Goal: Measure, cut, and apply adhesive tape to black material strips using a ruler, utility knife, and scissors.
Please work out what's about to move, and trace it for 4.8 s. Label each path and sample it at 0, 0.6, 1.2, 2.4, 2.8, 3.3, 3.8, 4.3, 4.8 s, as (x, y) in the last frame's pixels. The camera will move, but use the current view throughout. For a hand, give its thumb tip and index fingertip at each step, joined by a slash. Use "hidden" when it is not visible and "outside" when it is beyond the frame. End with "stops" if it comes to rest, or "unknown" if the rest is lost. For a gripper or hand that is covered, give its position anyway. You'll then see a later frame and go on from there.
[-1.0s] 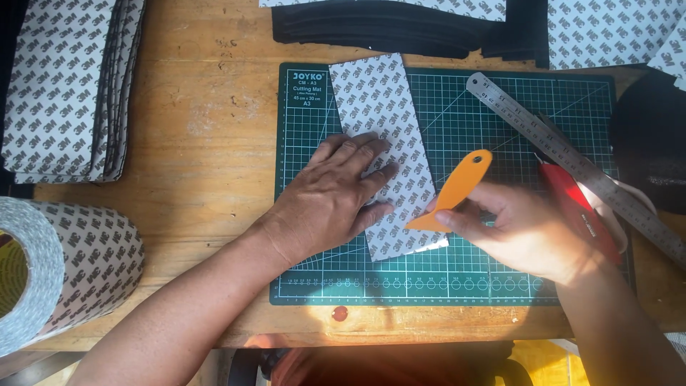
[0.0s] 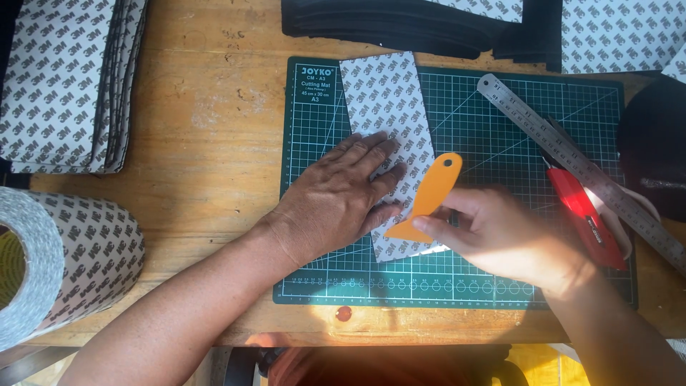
black strip with white patterned tape backing: (393, 155) (393, 162) (410, 222) (411, 221) (409, 212) (396, 182) (390, 247) (397, 274) (438, 243)
orange plastic scraper: (430, 199) (446, 228) (406, 166) (415, 177) (470, 142) (514, 183) stops
left hand: (398, 210)/(404, 166) (400, 219)/(404, 175) (418, 265)/(421, 234) (413, 262)/(418, 240) (410, 261)/(417, 226) (379, 214)/(400, 178) (389, 260)/(400, 232) (408, 304)/(424, 258) (408, 281)/(393, 274)
right hand: (419, 226)/(403, 223) (424, 255)/(417, 244) (436, 161)/(395, 141) (439, 176)/(413, 143) (490, 164)/(466, 115) (415, 313)/(426, 232) (386, 348)/(395, 311) (419, 372)/(416, 339) (510, 230)/(483, 235)

